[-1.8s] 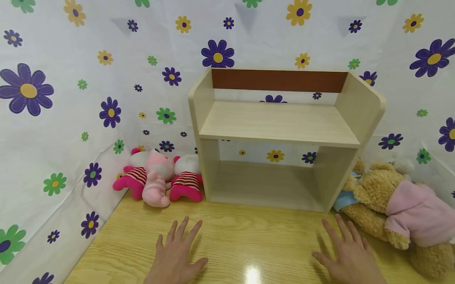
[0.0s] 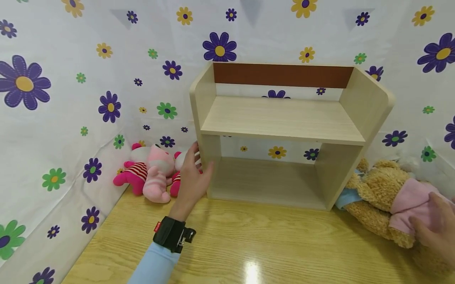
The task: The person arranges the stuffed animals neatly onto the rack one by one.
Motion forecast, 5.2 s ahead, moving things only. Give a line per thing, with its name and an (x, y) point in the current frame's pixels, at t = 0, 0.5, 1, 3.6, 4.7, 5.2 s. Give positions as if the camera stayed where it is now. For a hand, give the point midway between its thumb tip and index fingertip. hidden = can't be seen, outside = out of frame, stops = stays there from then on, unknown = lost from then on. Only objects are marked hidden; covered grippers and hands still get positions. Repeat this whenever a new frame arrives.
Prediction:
brown teddy bear in pink hoodie: (419, 207) (417, 208) (416, 207) hidden (307, 210) (307, 208)
right hand: (408, 196) (404, 195) (395, 197) unknown

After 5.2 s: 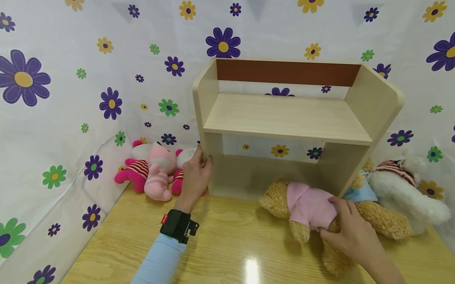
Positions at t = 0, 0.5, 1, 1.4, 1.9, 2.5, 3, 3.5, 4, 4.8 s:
brown teddy bear in pink hoodie: (311, 208) (311, 212) (316, 214) (315, 216) (325, 222) (324, 218) (323, 216) (314, 211) (287, 188) (259, 167)
right hand: (310, 209) (316, 203) (327, 208) (320, 225) (327, 226) (313, 209) (312, 209) (303, 204) (277, 182) (252, 163)

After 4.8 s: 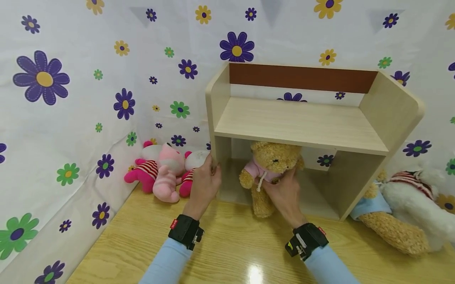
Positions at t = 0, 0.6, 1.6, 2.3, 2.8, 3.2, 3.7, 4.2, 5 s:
brown teddy bear in pink hoodie: (269, 172) (255, 160) (247, 154) (251, 157) (251, 160) stops
right hand: (261, 167) (252, 151) (247, 148) (240, 173) (229, 183) (229, 178) (229, 179) (226, 181) (226, 176)

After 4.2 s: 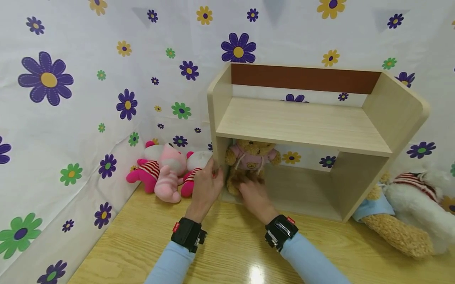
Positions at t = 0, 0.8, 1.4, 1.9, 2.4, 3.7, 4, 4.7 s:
right hand: (227, 182) (227, 177) (230, 175) (240, 191) (351, 207) (368, 200) (365, 201) unknown

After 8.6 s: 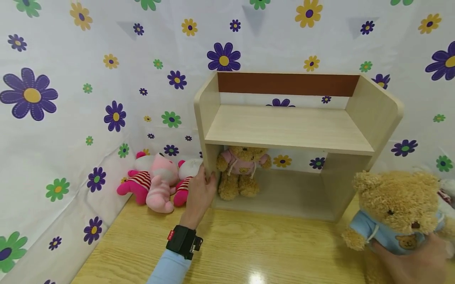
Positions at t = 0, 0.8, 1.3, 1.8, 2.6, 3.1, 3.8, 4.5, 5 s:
brown teddy bear in blue hoodie: hidden (334, 221) (314, 209) (303, 200) (298, 180) (292, 173) (284, 168) (275, 167) (275, 167)

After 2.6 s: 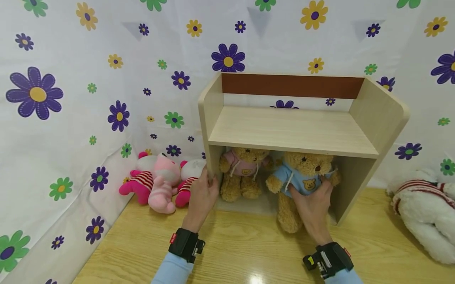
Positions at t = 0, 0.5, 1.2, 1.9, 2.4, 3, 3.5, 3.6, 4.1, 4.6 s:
brown teddy bear in blue hoodie: (301, 182) (295, 174) (287, 169) (278, 168) (278, 168) (279, 171) stops
right hand: (293, 178) (286, 171) (276, 165) (264, 166) (266, 166) (256, 185) (255, 190) (255, 190) (256, 186) (258, 186)

